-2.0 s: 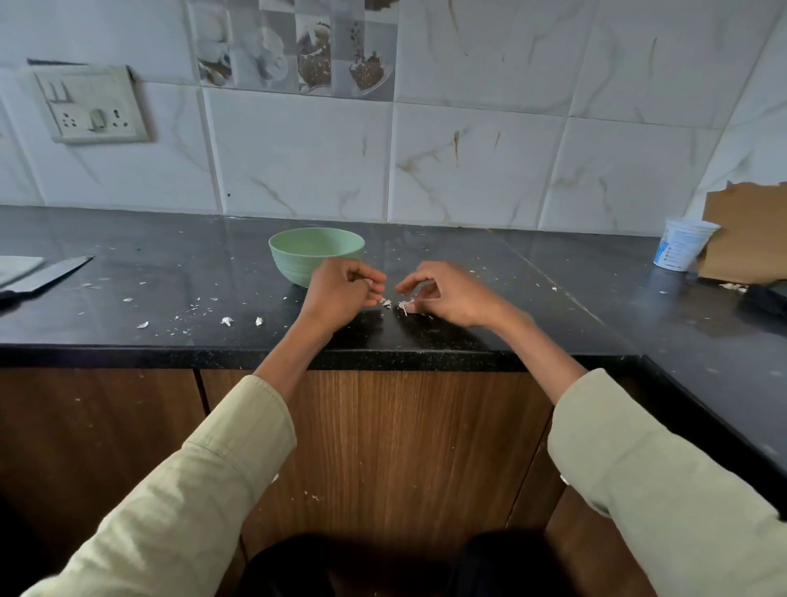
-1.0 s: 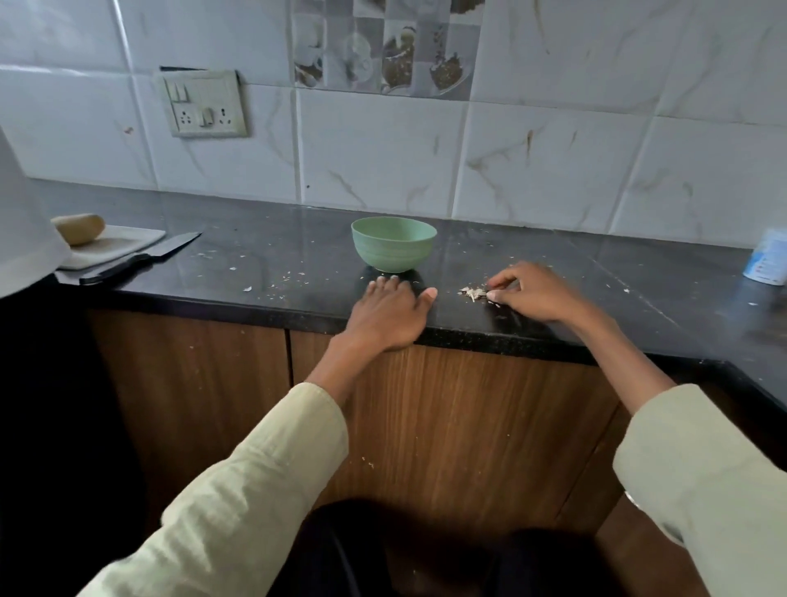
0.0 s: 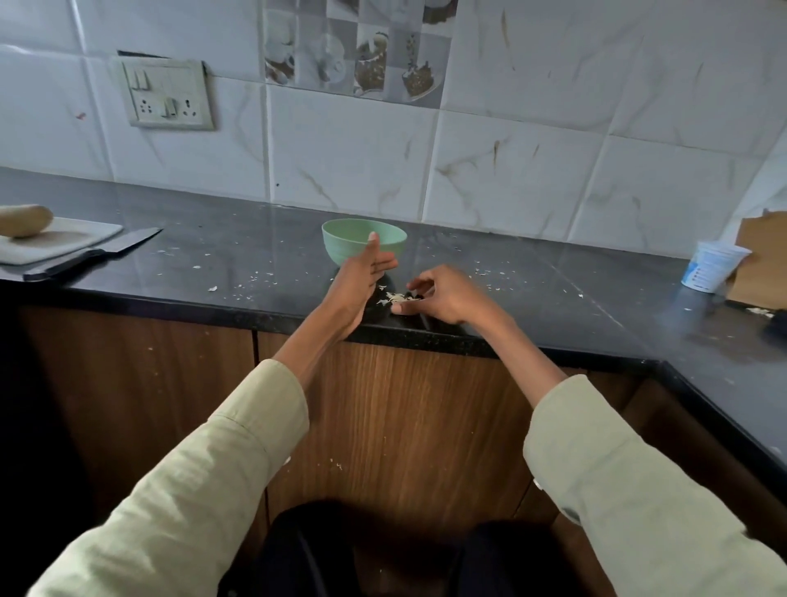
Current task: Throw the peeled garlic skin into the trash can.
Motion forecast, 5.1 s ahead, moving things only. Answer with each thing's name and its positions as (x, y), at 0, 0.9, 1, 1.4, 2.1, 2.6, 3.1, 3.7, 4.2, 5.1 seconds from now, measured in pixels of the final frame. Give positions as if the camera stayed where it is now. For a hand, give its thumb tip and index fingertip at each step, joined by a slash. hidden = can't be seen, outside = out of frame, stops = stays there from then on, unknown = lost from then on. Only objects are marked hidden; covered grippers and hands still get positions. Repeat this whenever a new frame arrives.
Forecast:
clump of white garlic skins: (397, 298) (391, 294) (397, 297) (267, 321) outside hidden hidden hidden hidden hidden
left hand: (375, 238)/(395, 259) (362, 247)/(388, 258) (353, 248)/(381, 256) (204, 304)/(245, 294) outside outside outside outside outside (397, 292)/(415, 289)
right hand: (390, 312)/(410, 291) (400, 293)/(394, 297) (396, 290)/(394, 292) (256, 310)/(257, 306) outside outside outside outside outside (490, 264)/(481, 257)

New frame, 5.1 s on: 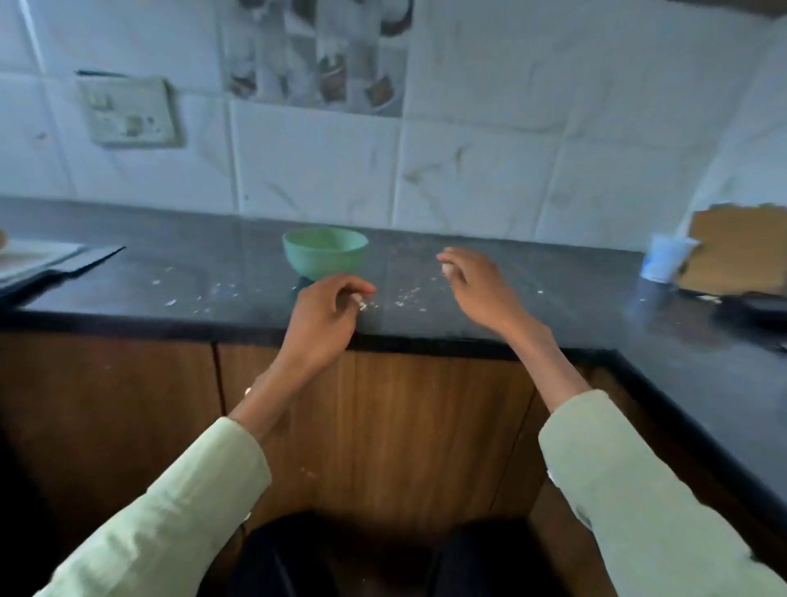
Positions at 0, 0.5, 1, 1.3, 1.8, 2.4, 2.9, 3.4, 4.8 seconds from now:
small garlic skin flakes: (408, 297) (409, 296) (389, 303) (383, 302) (367, 306) (346, 319) (323, 361) (153, 470) hidden
left hand: (352, 296)/(370, 293) (344, 285)/(362, 282) (334, 248)/(362, 262) (329, 314)/(385, 385) (304, 287)/(380, 360) (277, 282)/(383, 342) (290, 298)/(346, 315) (122, 416)/(202, 440) (202, 425)/(164, 395)
right hand: (446, 265)/(438, 259) (424, 297)/(417, 286) (400, 283)/(389, 283) (395, 255)/(381, 275) (360, 255)/(346, 282) (320, 273)/(310, 304) (299, 296)/(281, 334) (151, 388)/(122, 429) unknown

